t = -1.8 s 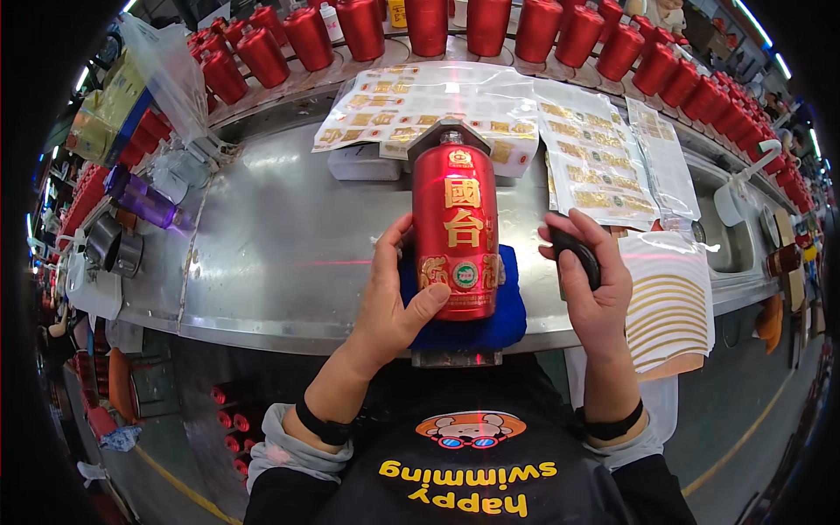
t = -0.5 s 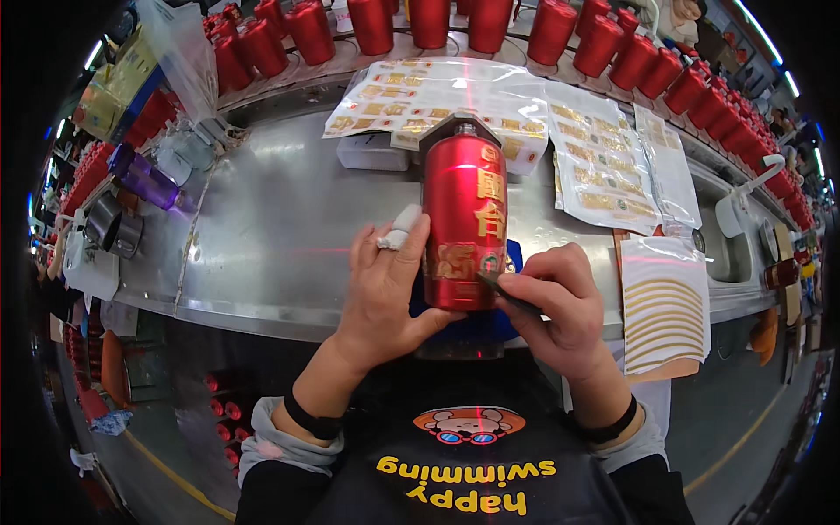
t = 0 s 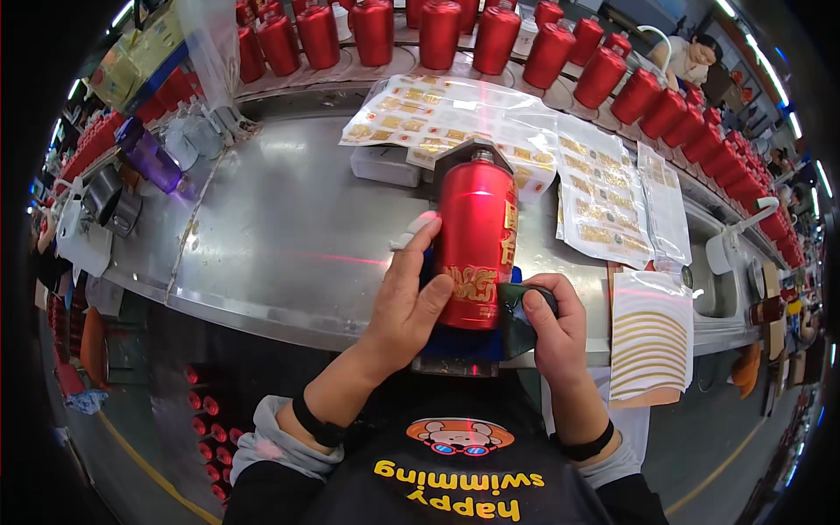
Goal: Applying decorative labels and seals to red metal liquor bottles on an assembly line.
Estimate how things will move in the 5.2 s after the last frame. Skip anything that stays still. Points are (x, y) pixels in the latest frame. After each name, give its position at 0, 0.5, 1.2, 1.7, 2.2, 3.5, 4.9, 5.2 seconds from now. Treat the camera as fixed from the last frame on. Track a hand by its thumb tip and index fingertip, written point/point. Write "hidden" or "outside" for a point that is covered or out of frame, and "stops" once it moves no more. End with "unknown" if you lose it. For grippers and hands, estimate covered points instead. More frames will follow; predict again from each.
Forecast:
dark green scraper: (521, 316) (521, 316) hidden hidden hidden (517, 323) (490, 341) (538, 244)
left hand: (456, 285)/(434, 223) (466, 336)/(451, 269) (471, 328)/(432, 235) (470, 329)/(426, 233) (473, 328)/(440, 236) (477, 335)/(472, 273) (446, 323)/(427, 247) (455, 321)/(419, 238)
right hand: (527, 294)/(524, 285) (526, 293)/(522, 285) (529, 297)/(513, 254) (511, 285)/(506, 269) (553, 290)/(555, 275) (514, 308)/(511, 292) (490, 311)/(492, 289) (530, 234)/(540, 224)

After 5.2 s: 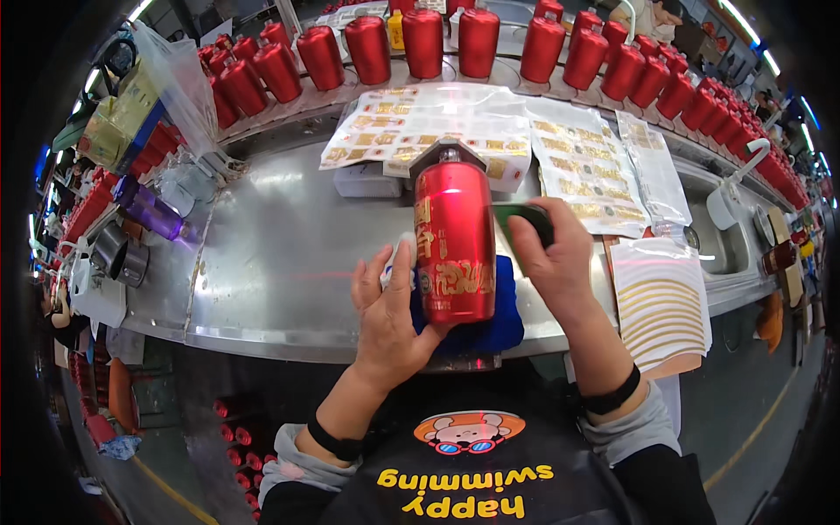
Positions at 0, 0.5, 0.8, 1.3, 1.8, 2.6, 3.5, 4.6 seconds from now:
dark green scraper: (521, 230) (517, 271) (481, 307) (474, 357) (481, 344) (478, 326) (509, 295) (506, 296)
left hand: (455, 317)/(404, 243) (455, 323)/(404, 248) (458, 319)/(406, 244) (458, 320)/(414, 240) (464, 319)/(412, 242) (467, 314)/(420, 241) (441, 316)/(408, 258) (454, 299)/(415, 246)
right hand: (511, 220)/(520, 209) (514, 259)/(514, 250) (478, 312)/(477, 295) (470, 373)/(455, 352) (475, 344)/(464, 321) (464, 332)/(455, 310) (511, 278)/(517, 269) (505, 280)/(509, 274)

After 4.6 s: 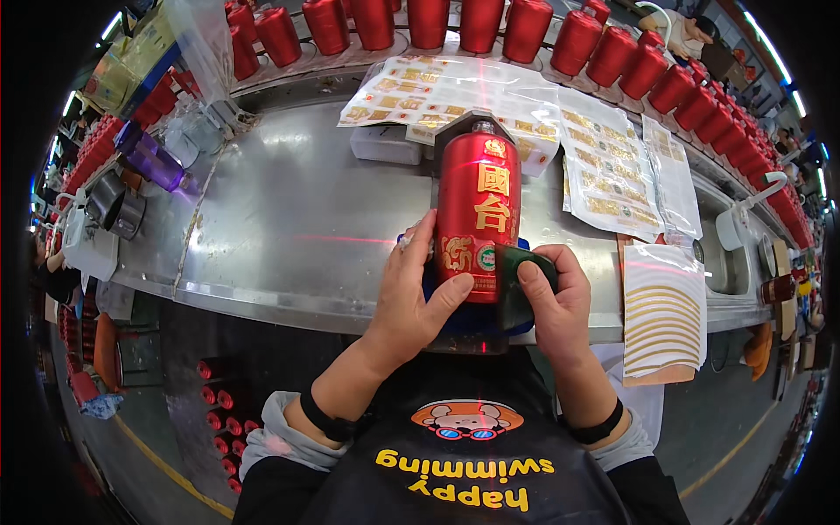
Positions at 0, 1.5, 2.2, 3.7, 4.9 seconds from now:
dark green scraper: (520, 281) (527, 285) hidden hidden (565, 309)
thin gold trim strip: hidden hidden hidden (482, 311) (492, 294)
left hand: (466, 278)/(429, 218) (425, 314)/(456, 289) (429, 286)/(441, 245) (460, 306)/(450, 302) (453, 284)/(432, 248)
right hand: (522, 265)/(525, 259) (528, 271)/(533, 269) (688, 330)/(680, 312) (507, 327)/(515, 317) (525, 308)/(535, 306)

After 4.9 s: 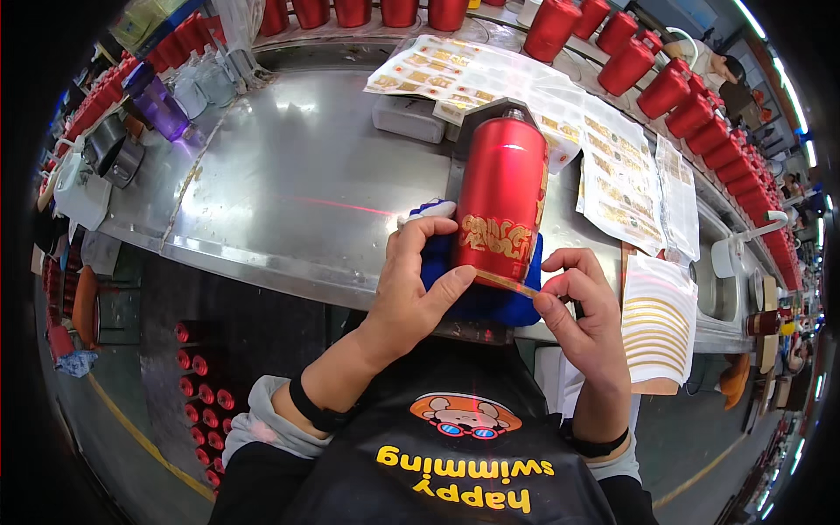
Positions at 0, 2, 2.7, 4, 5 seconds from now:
left hand: (466, 268)/(448, 228) (471, 268)/(447, 241) (475, 265)/(448, 236) (462, 307)/(479, 309) (461, 303)/(477, 306)

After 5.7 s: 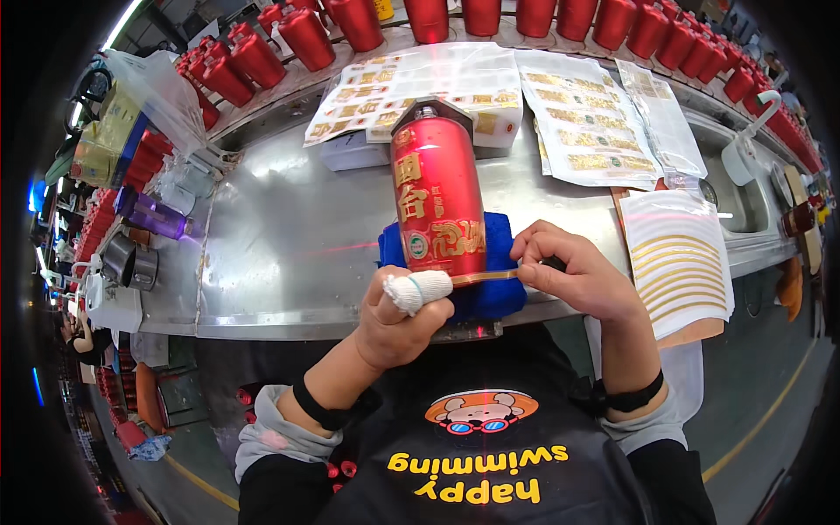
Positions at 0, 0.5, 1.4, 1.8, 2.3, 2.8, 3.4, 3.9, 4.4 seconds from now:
dark green scraper: (553, 264) (548, 264) (544, 266) (540, 265) (535, 266) hidden hidden hidden hidden
thin gold trim strip: (484, 276) (483, 276) (477, 277) (489, 275) (484, 276) (480, 277) (464, 280) (468, 277) (474, 277)
left hand: (435, 307)/(445, 308) (441, 308)/(450, 304) (440, 305)/(452, 308) (444, 304)/(463, 307) (446, 305)/(462, 307) (445, 303)/(459, 308) (435, 308)/(449, 306) (439, 302)/(451, 305) (452, 289)/(460, 263)
right hand: (520, 276)/(535, 279) (517, 275)/(530, 280) (509, 276)/(525, 281) (507, 275)/(522, 278) (497, 276)/(515, 275) (491, 276)/(508, 273) (482, 276)/(500, 272) (483, 274)/(503, 270) (487, 270)/(505, 269)

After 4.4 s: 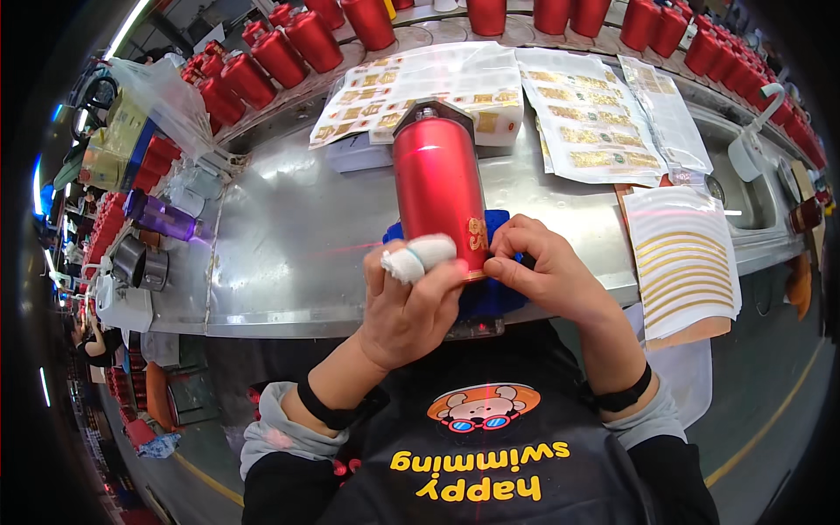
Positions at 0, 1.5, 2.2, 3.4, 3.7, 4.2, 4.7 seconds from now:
red metal liquor bottle with gold lettering: (440, 196) (441, 201) (439, 200) (431, 200) (433, 202) (437, 200) (424, 230)
dark green scraper: hidden hidden (511, 267) (496, 271) (498, 272) (530, 251) hidden
thin gold trim strip: (474, 276) (466, 281) (477, 275) (441, 279) (443, 281) (442, 280) (439, 320)
left hand: (453, 288)/(458, 262) (442, 315)/(449, 311) (448, 308)/(462, 295) (447, 285)/(393, 218) (448, 289)/(394, 216) (432, 285)/(390, 224) (426, 309)/(382, 251)
right hand: (487, 269)/(506, 268) (478, 290)/(501, 269) (510, 256)/(511, 227) (496, 251)/(495, 240) (498, 257)/(496, 245) (526, 257)/(518, 231) (683, 113)/(669, 99)

